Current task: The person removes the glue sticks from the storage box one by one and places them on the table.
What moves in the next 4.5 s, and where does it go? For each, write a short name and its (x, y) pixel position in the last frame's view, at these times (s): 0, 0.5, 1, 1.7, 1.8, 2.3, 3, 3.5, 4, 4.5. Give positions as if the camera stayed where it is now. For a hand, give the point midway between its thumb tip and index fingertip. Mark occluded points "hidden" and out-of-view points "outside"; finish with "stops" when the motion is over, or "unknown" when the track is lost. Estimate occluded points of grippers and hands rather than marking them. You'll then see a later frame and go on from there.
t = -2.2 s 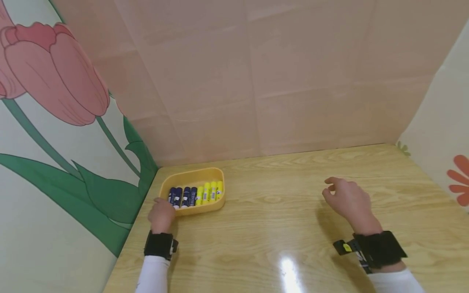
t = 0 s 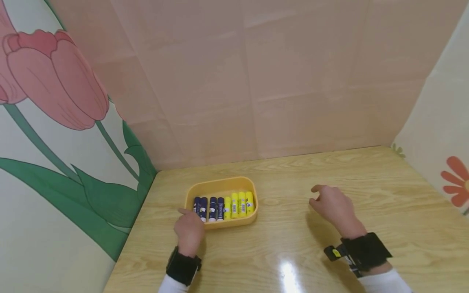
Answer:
yellow plastic storage box: (221, 202) (232, 204) (244, 206) (261, 211) (261, 211) (269, 213) stops
left hand: (199, 213) (208, 214) (219, 214) (234, 218) (234, 219) (239, 209) (239, 205) stops
right hand: (324, 196) (320, 198) (313, 198) (312, 202) (312, 201) (317, 202) stops

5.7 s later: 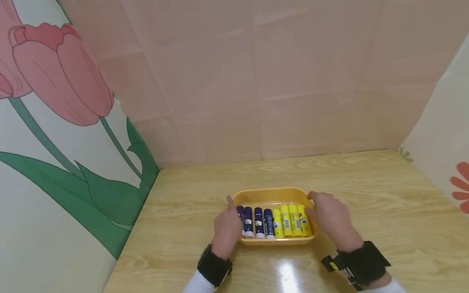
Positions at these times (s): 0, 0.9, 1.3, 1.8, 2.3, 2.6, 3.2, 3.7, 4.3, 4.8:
yellow glue stick: (304, 221) hidden hidden hidden hidden hidden hidden hidden (298, 202) (306, 201)
right hand: (320, 206) (314, 218) (312, 218) (312, 214) (311, 213) (310, 211) (308, 207) (306, 201) (308, 194) (314, 191)

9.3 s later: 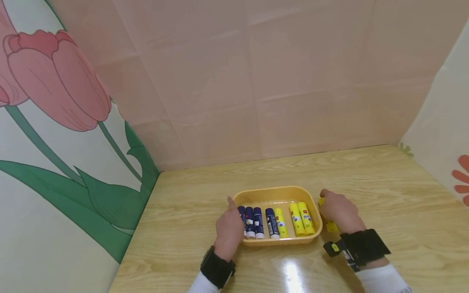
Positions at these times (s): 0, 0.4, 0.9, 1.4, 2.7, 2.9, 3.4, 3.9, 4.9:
right hand: (335, 203) (335, 203) (335, 203) (335, 202) (336, 200) (331, 200) (320, 205) (317, 213) (310, 214)

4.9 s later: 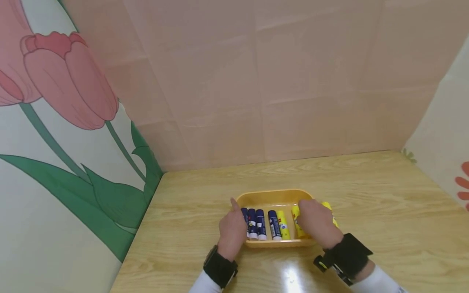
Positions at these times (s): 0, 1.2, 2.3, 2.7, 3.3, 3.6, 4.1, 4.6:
yellow glue stick: hidden hidden hidden hidden (296, 206) (299, 205) (303, 203) (308, 202)
right hand: (313, 217) (308, 208) (307, 209) (306, 205) (306, 203) (307, 202) (311, 199) (314, 199)

